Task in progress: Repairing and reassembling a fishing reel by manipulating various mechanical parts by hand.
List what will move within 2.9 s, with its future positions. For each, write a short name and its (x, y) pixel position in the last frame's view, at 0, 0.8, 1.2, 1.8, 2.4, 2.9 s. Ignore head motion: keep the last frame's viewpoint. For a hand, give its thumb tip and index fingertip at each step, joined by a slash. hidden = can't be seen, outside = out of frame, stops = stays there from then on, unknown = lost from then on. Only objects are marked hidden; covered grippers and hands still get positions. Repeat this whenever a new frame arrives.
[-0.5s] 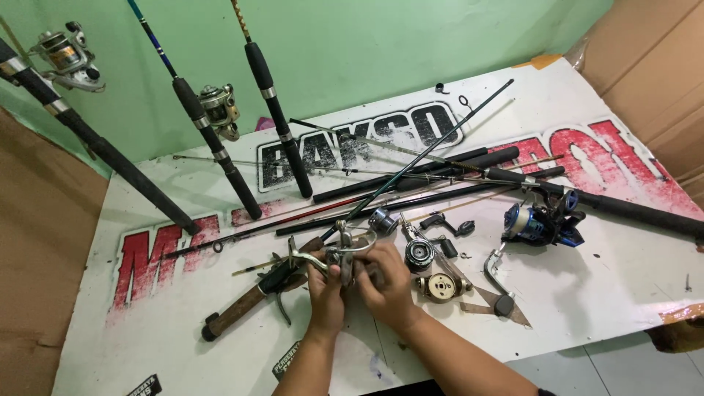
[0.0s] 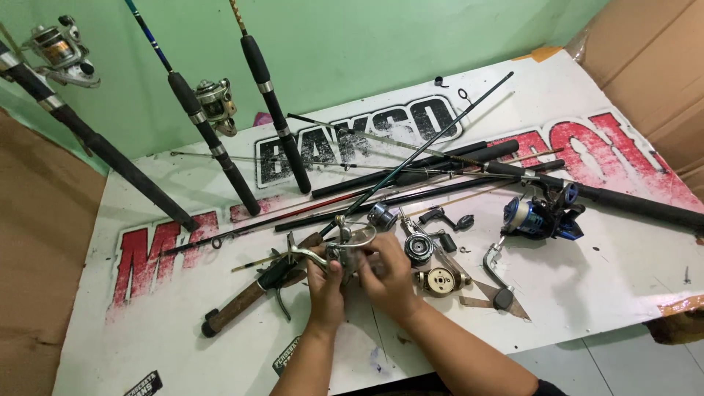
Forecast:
silver spinning reel body with crank handle: (344, 251) (346, 249) (341, 247) (343, 220) (342, 232) (346, 228)
left hand: (333, 266)/(329, 245) (335, 264)/(335, 246) (329, 262)/(328, 245) (327, 227)/(328, 216) (333, 234)/(332, 231) (336, 241)/(343, 218)
right hand: (356, 252)/(354, 241) (357, 250)/(358, 237) (352, 263)/(352, 251) (358, 220)/(355, 218) (346, 235)/(346, 231) (357, 237)/(357, 226)

